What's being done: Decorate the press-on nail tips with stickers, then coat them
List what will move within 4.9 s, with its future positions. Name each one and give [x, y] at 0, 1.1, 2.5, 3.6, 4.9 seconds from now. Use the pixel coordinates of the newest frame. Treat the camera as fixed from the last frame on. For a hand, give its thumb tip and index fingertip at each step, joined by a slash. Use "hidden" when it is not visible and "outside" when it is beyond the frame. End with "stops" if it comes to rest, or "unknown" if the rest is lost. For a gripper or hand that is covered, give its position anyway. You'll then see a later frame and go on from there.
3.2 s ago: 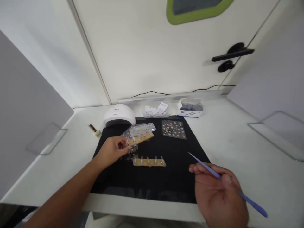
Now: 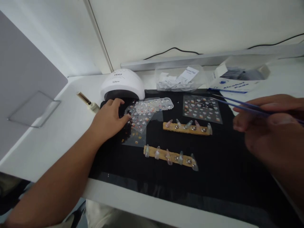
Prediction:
purple tweezers: hidden [259, 108] [217, 163] [267, 182] [254, 176]
Hello Kitty sticker sheet: [140, 117] [145, 119] [150, 144] [179, 144] [181, 143]
left hand: [127, 113]/[124, 104] [134, 116]/[131, 101] [144, 128]/[148, 114] [159, 149]/[161, 131] [161, 151]/[169, 133]

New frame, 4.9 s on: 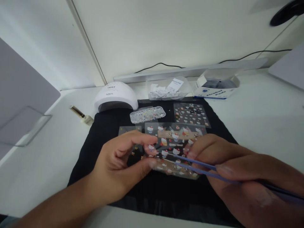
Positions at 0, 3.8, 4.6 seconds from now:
purple tweezers: [237, 177] [237, 167] [241, 172]
Hello Kitty sticker sheet: [173, 150] [182, 155] [181, 152]
left hand: [156, 160]/[161, 141] [165, 174]/[165, 146] [157, 160]/[162, 144]
right hand: [243, 183]/[219, 175] [257, 171]/[238, 163] [253, 177]/[232, 167]

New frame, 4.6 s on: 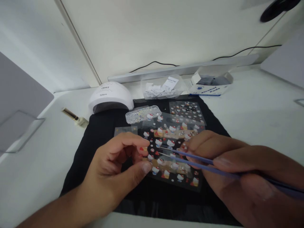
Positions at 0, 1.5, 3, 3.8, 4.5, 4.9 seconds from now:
purple tweezers: [233, 171] [257, 170] [249, 170] [253, 113] [298, 135] hidden
Hello Kitty sticker sheet: [173, 152] [159, 145] [155, 135] [114, 111] [81, 78] [155, 93]
left hand: [150, 161]/[154, 144] [143, 151]/[141, 137] [142, 151]/[127, 119] [104, 134]/[114, 123] [117, 129]/[104, 99] [141, 105]/[149, 95]
right hand: [245, 176]/[223, 167] [260, 171]/[238, 165] [245, 169]/[222, 162] [267, 108]/[253, 107] [267, 113]/[251, 117] [271, 135]/[271, 134]

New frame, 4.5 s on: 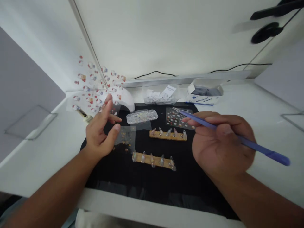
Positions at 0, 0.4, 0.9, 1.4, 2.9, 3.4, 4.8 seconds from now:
purple tweezers: [230, 135] [239, 150] [207, 138] [195, 132] [186, 161] [190, 143] [182, 155]
Hello Kitty sticker sheet: [97, 87] [151, 100] [165, 115] stops
clear sheet of yellow stickers: [123, 139] [123, 139] [123, 139] [124, 137] [133, 140] [137, 153] [126, 144]
left hand: [119, 126]/[111, 103] [139, 109]/[147, 101] [124, 143]/[126, 120] [125, 147]/[129, 124] [140, 148]/[138, 126] [133, 156]/[135, 141] [124, 145]/[126, 137]
right hand: [217, 120]/[208, 122] [217, 134]/[211, 132] [197, 130]/[194, 125] [198, 133]/[196, 127] [190, 162]/[163, 156] [200, 139]/[178, 139] [190, 156]/[165, 151]

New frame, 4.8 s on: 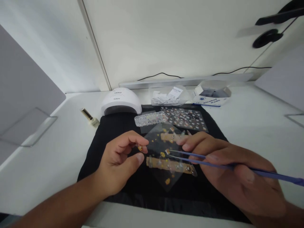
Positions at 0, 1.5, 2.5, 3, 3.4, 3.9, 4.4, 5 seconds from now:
purple tweezers: [235, 167] [221, 165] [230, 170] [241, 158] [258, 166] [265, 180] [220, 175] [249, 180]
clear sheet of yellow stickers: [165, 155] [157, 149] [158, 141] [173, 161] [173, 153] [170, 149] [161, 147] [171, 145]
left hand: [144, 152]/[149, 144] [145, 147]/[139, 123] [164, 157]/[152, 158] [154, 151]/[151, 151] [154, 150]/[149, 155] [154, 149]/[150, 153] [156, 147]/[148, 151] [149, 161]/[154, 143]
right hand: [243, 167]/[211, 162] [226, 163]/[199, 165] [232, 170]/[202, 168] [240, 151]/[213, 152] [260, 162]/[224, 161] [262, 184]/[223, 176] [225, 178]/[199, 172] [250, 191]/[207, 178]

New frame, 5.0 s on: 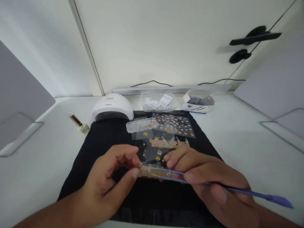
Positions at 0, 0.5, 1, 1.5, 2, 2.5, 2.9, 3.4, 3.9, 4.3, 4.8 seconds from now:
purple tweezers: [219, 186] [225, 189] [206, 175] [208, 182] [200, 182] [196, 184] [191, 178] [198, 179] [195, 175] [193, 177] [193, 177]
left hand: [135, 169]/[139, 151] [137, 175]/[146, 163] [133, 165]/[138, 158] [137, 169]/[142, 155] [140, 169]/[145, 152] [137, 163]/[144, 159] [139, 166]/[144, 154] [137, 164]/[143, 152] [138, 164]/[145, 154] [138, 167]/[147, 154] [143, 178]/[148, 159]
right hand: [219, 197]/[184, 185] [223, 199]/[189, 189] [212, 171]/[185, 172] [209, 184]/[181, 179] [203, 188]/[178, 181] [196, 189]/[176, 182] [196, 178]/[175, 174] [196, 177]/[176, 172] [195, 176]/[172, 172] [195, 182]/[174, 176] [197, 178]/[179, 178]

